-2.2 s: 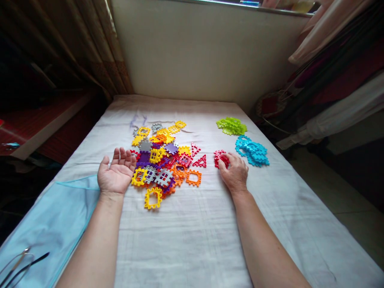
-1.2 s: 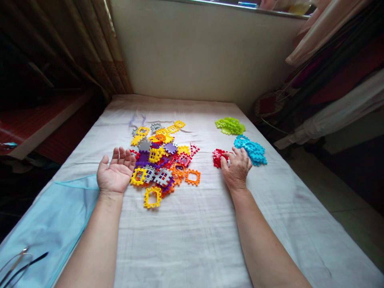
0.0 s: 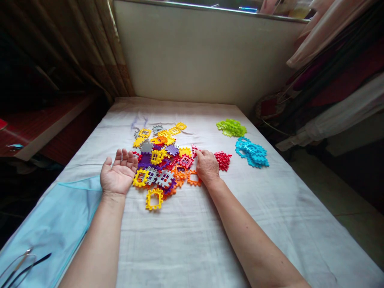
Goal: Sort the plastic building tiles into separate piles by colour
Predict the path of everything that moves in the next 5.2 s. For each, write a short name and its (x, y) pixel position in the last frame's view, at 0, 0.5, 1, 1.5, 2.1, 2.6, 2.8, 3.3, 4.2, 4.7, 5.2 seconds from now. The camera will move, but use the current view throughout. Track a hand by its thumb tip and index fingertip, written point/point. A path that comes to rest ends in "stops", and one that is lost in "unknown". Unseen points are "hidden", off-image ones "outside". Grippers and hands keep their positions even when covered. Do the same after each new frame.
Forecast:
pile of red tiles: (223, 161) (223, 161) (223, 161) (222, 161) (210, 144) (212, 146) stops
red square tile: hidden hidden (189, 162) (189, 162) (189, 162) (191, 161) (191, 161) (202, 154) hidden hidden hidden
red square tile: hidden hidden hidden hidden hidden hidden hidden hidden hidden (179, 166) (188, 171)
right hand: (200, 158)/(194, 153) (195, 158)/(196, 157) (200, 154)/(202, 155) (213, 165)/(220, 151) (202, 149)/(207, 138) (189, 165)/(193, 159) (188, 169)/(190, 159) (201, 156)/(200, 152) (196, 158)/(190, 157) (176, 177)/(178, 174) (183, 173)/(181, 168)

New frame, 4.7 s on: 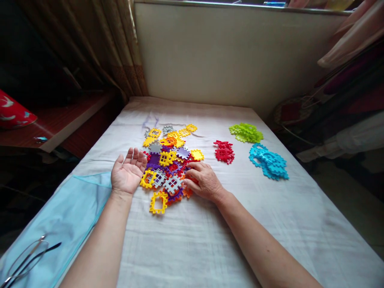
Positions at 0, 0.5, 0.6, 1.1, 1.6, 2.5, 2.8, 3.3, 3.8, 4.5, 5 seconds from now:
red square tile: (187, 170) (196, 176) (197, 176) (200, 161) (231, 156) hidden hidden hidden hidden hidden hidden
red frame tile: hidden (176, 172) (176, 172) (176, 172) (176, 172) (176, 172) (176, 172) (176, 172) (176, 174) (238, 146) (229, 152)
left hand: (123, 154)/(130, 150) (123, 154)/(130, 150) (123, 155)/(130, 150) (123, 155)/(130, 150) (123, 156)/(130, 151) (123, 155)/(130, 150) (123, 155)/(130, 150) (123, 154)/(130, 150) (115, 156)/(121, 151) (117, 155)/(124, 150) (118, 156)/(125, 151)
right hand: (183, 181)/(185, 178) (191, 177)/(188, 172) (192, 177)/(189, 173) (205, 162)/(201, 162) (238, 154)/(234, 154) (198, 166)/(193, 163) (181, 182)/(180, 178) (184, 175)/(185, 178) (180, 174)/(181, 174) (243, 148)/(243, 149) (237, 152)/(236, 154)

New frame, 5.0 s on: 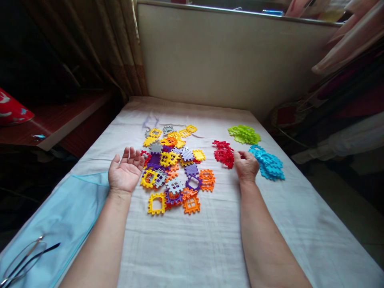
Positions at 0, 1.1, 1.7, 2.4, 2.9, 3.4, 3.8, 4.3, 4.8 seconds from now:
red square tile: hidden hidden (192, 155) (226, 151) hidden hidden hidden hidden hidden
left hand: (119, 155)/(126, 150) (119, 155)/(127, 150) (120, 154)/(127, 150) (120, 155)/(128, 150) (114, 154)/(121, 150) (113, 155)/(118, 151) (114, 156)/(120, 151) stops
right hand: (236, 153)/(236, 154) (198, 163)/(196, 157) (195, 160)/(194, 162) (233, 150)/(232, 150) (199, 155)/(195, 155) (149, 165)/(152, 154) (164, 172)/(166, 171) (176, 158)/(176, 156) (174, 158)/(173, 154)

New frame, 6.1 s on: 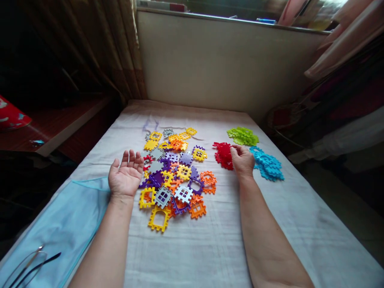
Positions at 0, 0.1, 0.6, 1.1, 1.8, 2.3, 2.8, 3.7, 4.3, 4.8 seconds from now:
red frame tile: (147, 162) (147, 162) (147, 162) (147, 162) (145, 164) (203, 142) (233, 152) hidden hidden hidden
red square tile: hidden hidden hidden hidden hidden hidden hidden hidden (180, 147) (197, 144)
left hand: (117, 157)/(125, 153) (117, 157)/(124, 153) (109, 160)/(116, 154) (106, 161)/(115, 155) (107, 161)/(116, 155) (108, 161)/(118, 155) stops
right hand: (232, 147)/(231, 147) (231, 148)/(230, 148) (228, 147)/(224, 146) (154, 160)/(153, 158) (151, 159)/(150, 157) (206, 142)/(206, 142) (237, 149)/(236, 153) (196, 150)/(191, 150) (179, 150)/(183, 147) (194, 147)/(198, 146)

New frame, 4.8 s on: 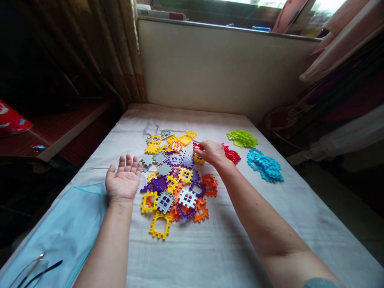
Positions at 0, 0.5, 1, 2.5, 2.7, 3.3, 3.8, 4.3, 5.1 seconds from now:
pile of red tiles: (232, 155) (226, 153) (212, 137) (214, 134) stops
heap of mixed-colour tiles: (175, 182) (175, 182) (175, 182) (175, 186) (176, 186) (180, 183) (180, 184) (184, 182) (185, 182)
orange frame tile: (209, 181) (209, 181) (209, 181) (209, 181) (210, 180) (216, 179) stops
left hand: (112, 164)/(121, 158) (113, 164)/(121, 158) (116, 164)/(122, 157) (123, 159)/(129, 153) (136, 160)/(138, 154) (169, 202)/(160, 182) (175, 202)/(171, 183) (178, 205)/(175, 187) (193, 211)/(197, 194)
right hand: (195, 150)/(199, 149) (218, 161)/(228, 146) (206, 143)/(213, 133) (172, 158)/(171, 154) (183, 165)/(182, 158) (202, 193)/(201, 182) (202, 176)/(199, 169) (208, 199)/(207, 186) (226, 181)/(219, 177)

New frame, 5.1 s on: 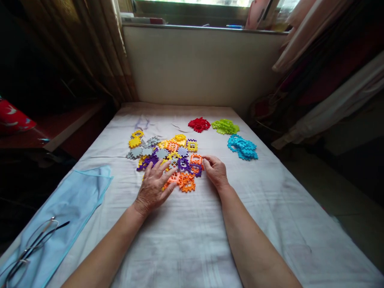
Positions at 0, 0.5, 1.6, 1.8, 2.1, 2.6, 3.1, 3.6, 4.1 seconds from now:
heap of mixed-colour tiles: (169, 162) (167, 163) (161, 165) stops
orange frame tile: (195, 166) (195, 166) (195, 166) (195, 166) (195, 166) (195, 166) (197, 166) (198, 166) (209, 157)
orange frame tile: (196, 160) (197, 160) (194, 161) (208, 153) stops
purple frame tile: (194, 170) (195, 170) (201, 172) (203, 173) (203, 173) (202, 173) (192, 162) (184, 161) (184, 161)
left hand: (174, 182)/(178, 170) (167, 168)/(167, 157) (123, 157)/(122, 154) (124, 158)/(123, 154) (128, 159)/(128, 155) (128, 159)/(129, 156) stops
right hand: (205, 161)/(200, 159) (197, 164)/(195, 161) (192, 163)/(194, 156) (204, 157)/(207, 151) (209, 160)/(210, 155) (202, 169)/(204, 170) (196, 159)/(196, 160) (198, 171)/(197, 165) (209, 160)/(210, 155)

